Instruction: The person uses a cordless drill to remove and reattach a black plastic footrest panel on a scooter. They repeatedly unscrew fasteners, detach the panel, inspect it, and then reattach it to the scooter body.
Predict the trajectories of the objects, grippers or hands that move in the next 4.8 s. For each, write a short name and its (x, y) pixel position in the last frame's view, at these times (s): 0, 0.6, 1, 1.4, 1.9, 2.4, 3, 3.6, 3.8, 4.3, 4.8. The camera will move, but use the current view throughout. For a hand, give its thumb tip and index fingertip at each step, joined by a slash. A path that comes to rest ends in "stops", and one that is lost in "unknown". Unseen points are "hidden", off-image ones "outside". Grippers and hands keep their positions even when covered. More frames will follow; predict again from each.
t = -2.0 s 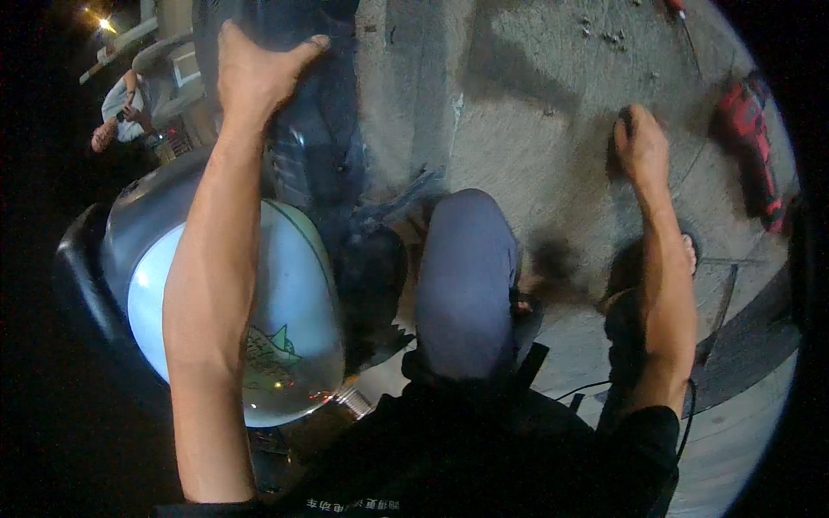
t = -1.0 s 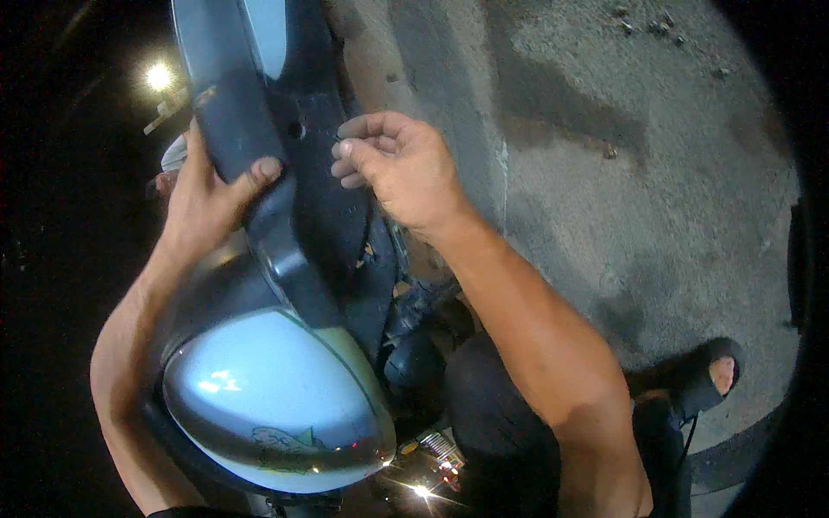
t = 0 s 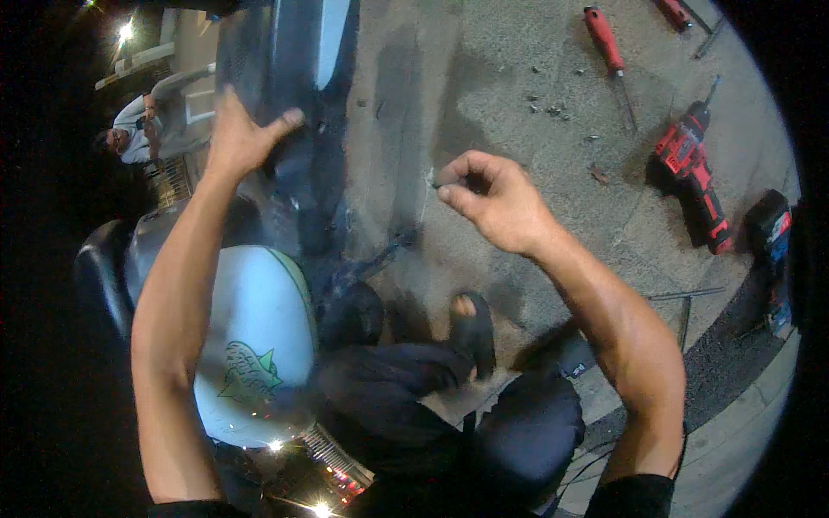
red and black cordless drill: (686, 158) (686, 158) (713, 222) (582, 205) (565, 195) (554, 187) (480, 166) (464, 156) (456, 157) (435, 173) (435, 164)
small metal screw: (435, 185) (512, 181) (487, 166) (462, 153) (432, 139) (416, 134) (328, 127) (325, 127) (324, 129) (324, 129) hidden
left hand: (293, 109)/(233, 75) (549, 172)/(555, 175) (518, 158)/(524, 160) (448, 138)/(462, 138) (419, 137)/(434, 138) (404, 131)/(419, 131) (326, 132)/(332, 119) stops
right hand: (442, 191)/(442, 180) (667, 192)/(696, 152) (686, 255)/(705, 219) (557, 237)/(560, 205) (547, 226)/(547, 200) (541, 221)/(532, 195) (470, 204)/(461, 178) (463, 195)/(451, 168) (457, 201)/(444, 168) (444, 200)/(434, 149) (444, 199)/(430, 158)

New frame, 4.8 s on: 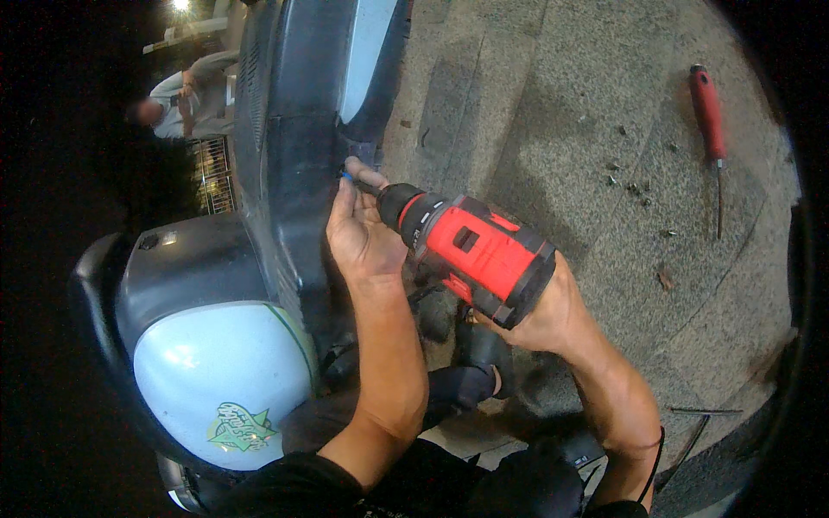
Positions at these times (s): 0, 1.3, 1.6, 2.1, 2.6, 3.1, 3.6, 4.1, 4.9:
red and black cordless drill: (474, 253) (473, 241) (458, 259) (462, 255) (469, 223) (454, 232) (461, 237) (463, 249) (547, 275)
left hand: (338, 183)/(347, 164) (319, 266)/(311, 236) (303, 195)/(252, 161) (309, 205)/(251, 150) (322, 219)/(257, 148) (320, 216)/(254, 143) (329, 207)/(251, 134) (328, 204)/(252, 134) (325, 199)/(248, 134)
right hand: (477, 301)/(469, 251) (472, 290)/(474, 242) (453, 313)/(460, 251) (458, 311)/(462, 261) (457, 284)/(457, 236) (483, 282)/(469, 185) (473, 292)/(462, 226) (468, 293)/(464, 220) (519, 331)/(531, 284)

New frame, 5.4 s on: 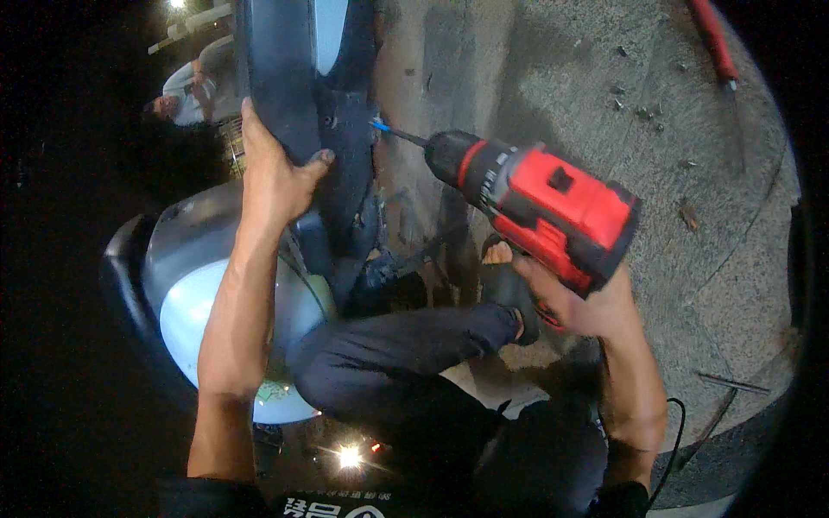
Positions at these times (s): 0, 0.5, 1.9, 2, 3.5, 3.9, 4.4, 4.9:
red and black cordless drill: (544, 207) (484, 169) (621, 277) (627, 287) (629, 279) (623, 273) (586, 243) (493, 172)
small metal screw: (370, 120) (330, 119) (430, 159) (435, 167) (461, 147) (456, 142) (402, 128) (339, 121)
left hand: (322, 151)/(245, 98) (322, 156)/(242, 106) (358, 165)/(362, 142) (363, 162)/(406, 151) (441, 145)/(457, 132) (434, 143)/(448, 131) (384, 134)/(403, 121) (337, 130)/(349, 111)
right hand: (517, 272)/(517, 225) (471, 234)/(464, 189) (580, 330)/(581, 291) (584, 334)/(586, 298) (599, 315)/(599, 301) (594, 308)/(594, 294) (562, 280)/(557, 267) (503, 239)/(499, 198)

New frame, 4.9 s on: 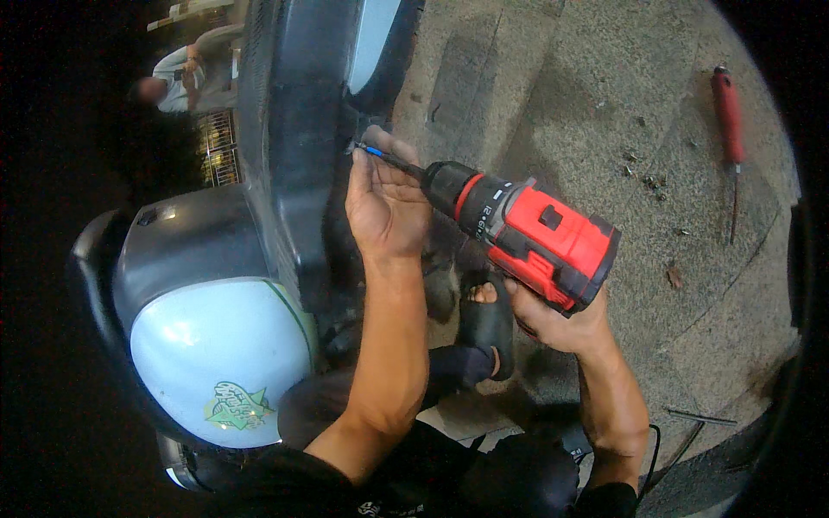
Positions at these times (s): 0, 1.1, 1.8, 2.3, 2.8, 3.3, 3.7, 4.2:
red and black cordless drill: (531, 237) (670, 322) (672, 333) stops
black plastic footrest panel: (298, 194) (298, 194) (320, 206) (309, 229) (444, 290) (394, 280) (340, 252) (303, 213)
left hand: (351, 153)/(368, 135) (586, 313)/(580, 291) (294, 290)/(330, 259) (363, 360)/(423, 320) (474, 371)/(498, 376) (394, 385)/(447, 359) (334, 351)/(382, 334) (326, 296)/(366, 281)
right hand: (514, 293)/(516, 253) (686, 349)/(696, 321) (351, 155)/(385, 108) (322, 140)/(366, 106) (491, 226)/(511, 177) (456, 219)/(473, 171) (403, 196)/(451, 132) (337, 167)/(376, 73)

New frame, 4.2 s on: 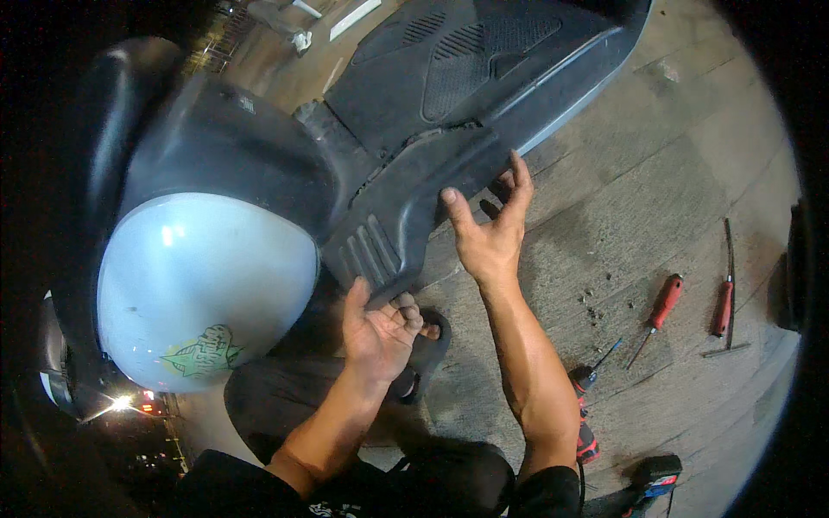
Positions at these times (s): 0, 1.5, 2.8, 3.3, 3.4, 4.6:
red and black cordless drill: (584, 414) (584, 414) (584, 414) (584, 414) (584, 414) (578, 479)
black plastic footrest panel: (404, 214) (387, 213) (408, 225) (428, 216) stops
left hand: (350, 281)/(396, 287) (382, 272)/(410, 275) (471, 158)/(432, 100) (472, 164)/(435, 93) (468, 164)/(431, 93) (519, 378)/(533, 364)
right hand: (444, 197)/(513, 159) (473, 184)/(472, 137) (538, 198)/(559, 197) (501, 188)/(525, 181) (511, 235)/(530, 221) (538, 477)/(555, 465)

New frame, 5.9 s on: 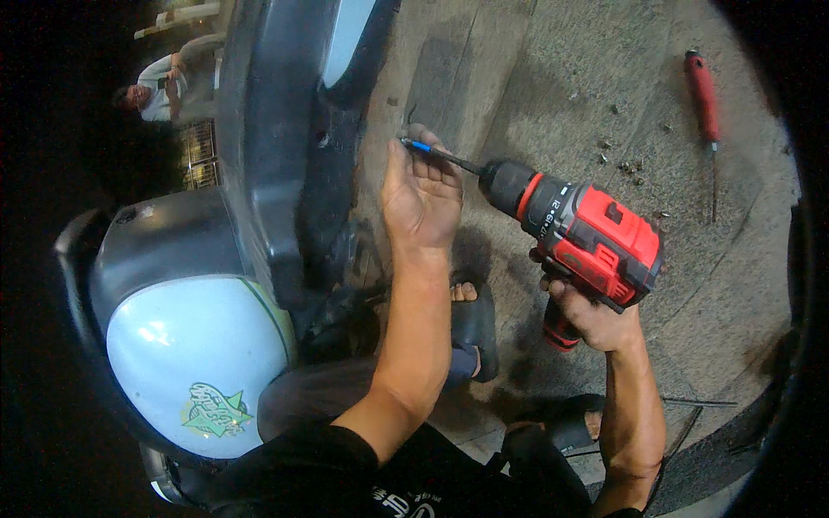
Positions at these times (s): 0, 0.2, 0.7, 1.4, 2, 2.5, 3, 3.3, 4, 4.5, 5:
red and black cordless drill: (586, 240) (591, 234) (518, 222) (494, 210) (458, 236) (461, 218) (449, 194) (444, 226) (442, 215) (445, 220) (436, 215)
small metal screw: (403, 140) (404, 139) (328, 140) (327, 139) (323, 143) (321, 140) hidden hidden hidden hidden hidden
left hand: (385, 145)/(409, 131) (379, 142)/(404, 130) (322, 149)/(330, 133) (325, 148)/(327, 131) (321, 157)/(327, 139) (346, 174)/(352, 148) (296, 184)/(223, 115) (314, 174)/(241, 113) (311, 177)/(239, 118) (312, 175)/(240, 117) (320, 167)/(248, 109)
right hand: (555, 289)/(552, 262) (556, 285)/(554, 250) (484, 279)/(488, 240) (471, 267)/(466, 234) (452, 284)/(465, 221) (453, 268)/(448, 217) (441, 262)/(446, 216) (434, 277)/(448, 219) (445, 266)/(448, 210) (438, 267)/(453, 212) (430, 271)/(454, 214)

